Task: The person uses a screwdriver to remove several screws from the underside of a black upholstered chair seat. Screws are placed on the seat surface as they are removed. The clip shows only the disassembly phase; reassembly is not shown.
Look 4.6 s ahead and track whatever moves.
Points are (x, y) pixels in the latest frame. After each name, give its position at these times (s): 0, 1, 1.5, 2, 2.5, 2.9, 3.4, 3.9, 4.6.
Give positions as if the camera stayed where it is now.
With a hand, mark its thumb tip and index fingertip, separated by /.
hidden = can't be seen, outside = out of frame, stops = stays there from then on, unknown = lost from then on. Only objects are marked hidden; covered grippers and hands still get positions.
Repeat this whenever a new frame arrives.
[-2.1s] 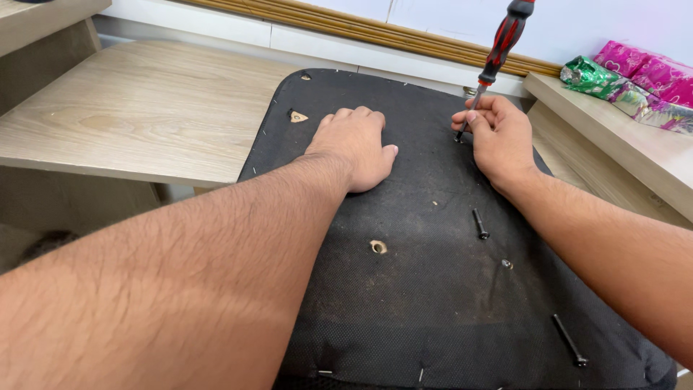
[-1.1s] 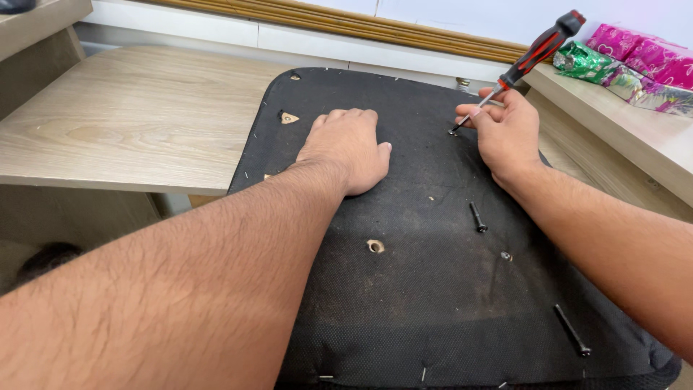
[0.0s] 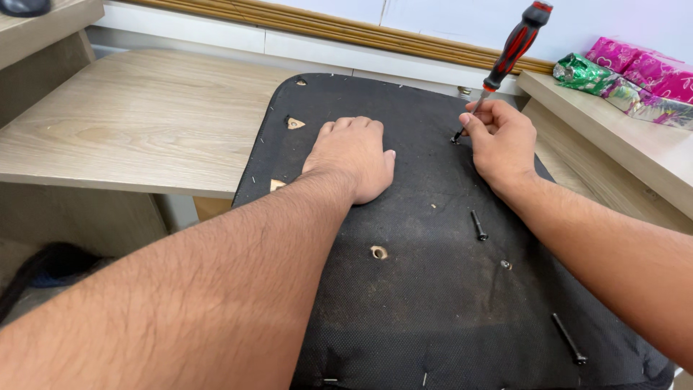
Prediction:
red and black screwdriver: (500, 69) (506, 75) (507, 71) (501, 70) (493, 67) (489, 68) (509, 73) (521, 75) (471, 115)
left hand: (390, 153)/(372, 135) (390, 153)/(373, 136) (390, 154)/(372, 136) (390, 154)/(372, 135) (389, 154)/(371, 137) (390, 154)/(372, 135) (389, 153)/(372, 136) (388, 153)/(371, 137) (369, 155)/(361, 135)
right hand: (467, 119)/(470, 111) (467, 119)/(471, 105) (464, 120)/(470, 108) (463, 121)/(471, 111) (462, 122)/(468, 111) (467, 121)/(465, 113) (465, 121)/(467, 115) (476, 113)/(473, 106) (487, 127)/(486, 132)

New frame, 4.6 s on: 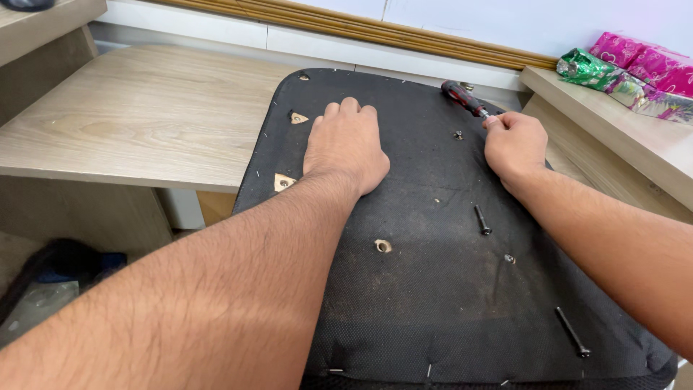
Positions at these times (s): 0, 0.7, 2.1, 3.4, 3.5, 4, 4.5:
red and black screwdriver: (474, 108) (455, 119) stops
right hand: (490, 120)/(489, 126) (449, 131)/(455, 130) (456, 133)/(466, 136) (461, 135)/(460, 133) (464, 131)/(466, 133) (463, 136)/(457, 129) (455, 131)/(464, 131)

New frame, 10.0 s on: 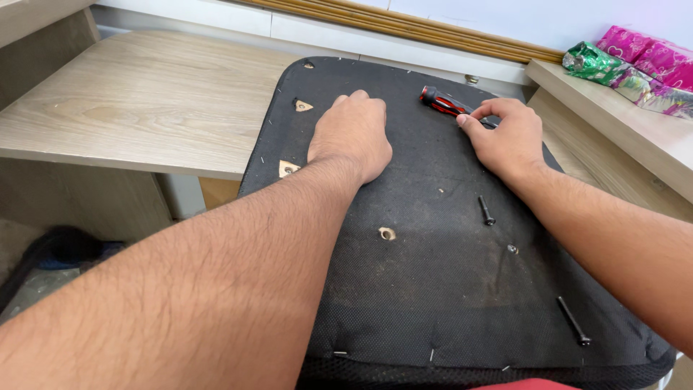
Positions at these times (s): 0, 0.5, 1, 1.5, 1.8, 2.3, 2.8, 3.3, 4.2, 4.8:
right hand: (464, 122)/(474, 122) (471, 127)/(468, 128) (468, 121)/(467, 117) (464, 116)/(479, 128) (467, 124)/(462, 123) (463, 124)/(474, 129) (465, 126)/(460, 120) (464, 123)/(470, 123) (467, 126)/(460, 119) (463, 122)/(468, 118)

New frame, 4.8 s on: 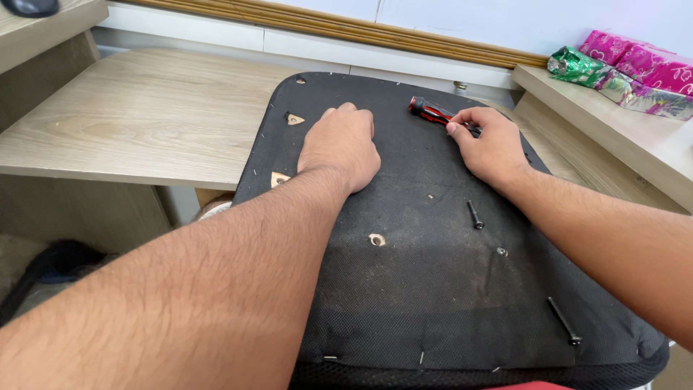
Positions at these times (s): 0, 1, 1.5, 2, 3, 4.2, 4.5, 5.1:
left hand: (363, 145)/(363, 137) (364, 143)/(361, 133) (363, 144)/(362, 130) (364, 143)/(362, 131) (354, 147)/(359, 114) (355, 129)/(352, 119) (362, 134)/(351, 114) (351, 137)/(349, 111)

